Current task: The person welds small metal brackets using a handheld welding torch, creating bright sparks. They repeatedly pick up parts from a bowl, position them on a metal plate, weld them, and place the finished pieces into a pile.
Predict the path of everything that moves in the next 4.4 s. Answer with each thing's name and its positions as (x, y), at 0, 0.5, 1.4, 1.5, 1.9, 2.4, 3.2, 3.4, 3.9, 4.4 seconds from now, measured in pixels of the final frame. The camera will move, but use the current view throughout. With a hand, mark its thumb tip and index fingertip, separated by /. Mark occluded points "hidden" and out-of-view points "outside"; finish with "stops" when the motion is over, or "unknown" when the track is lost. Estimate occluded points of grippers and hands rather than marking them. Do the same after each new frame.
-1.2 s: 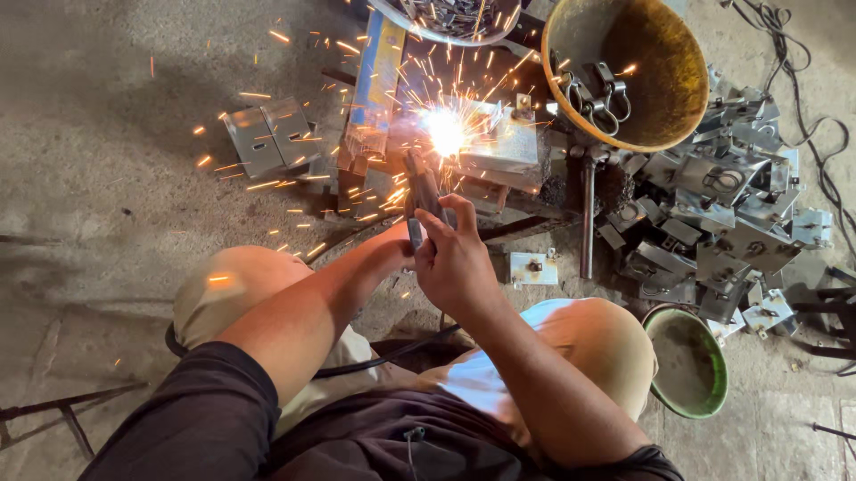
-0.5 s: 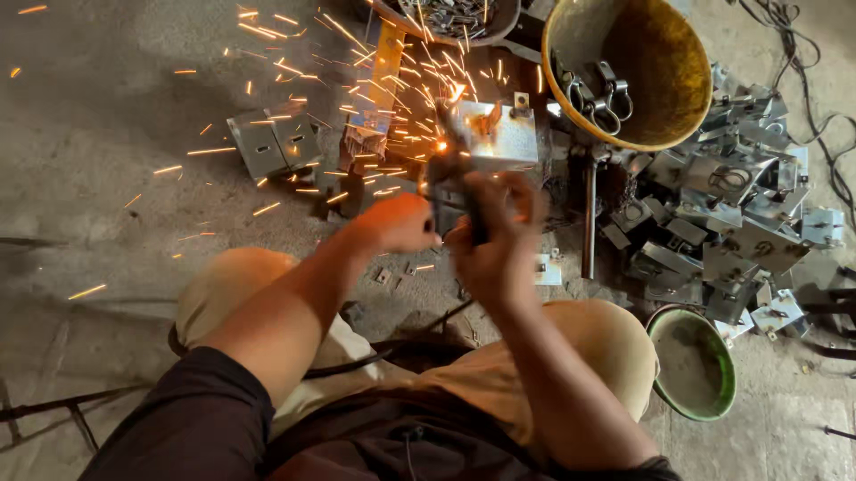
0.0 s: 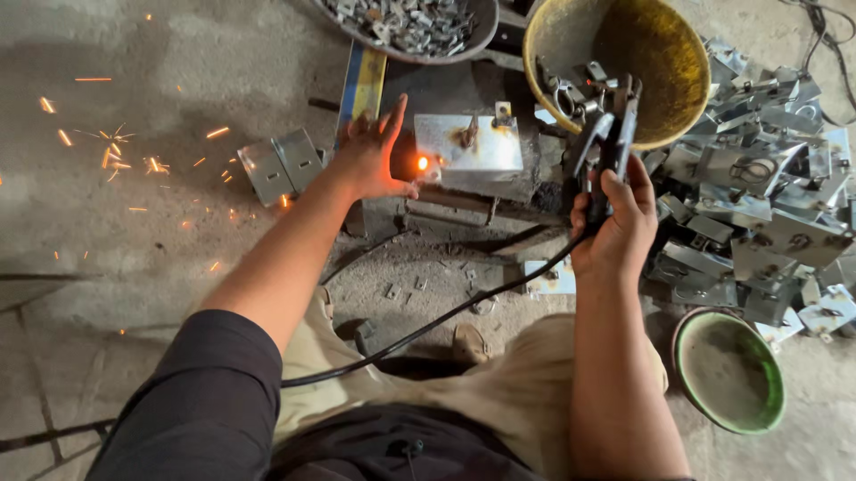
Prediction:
black welding electrode holder with cable: (606, 158) (642, 187) (709, 304) (697, 298) (710, 281) (664, 353) hidden hidden hidden hidden
right hand: (609, 177)/(624, 152) (646, 198)/(648, 182) (723, 308)/(716, 295) (712, 302)/(707, 289) (757, 295)/(707, 280) (713, 347)/(669, 344) (553, 167)/(563, 149) (394, 180)/(394, 151) (350, 179)/(348, 142) (356, 177)/(352, 143)

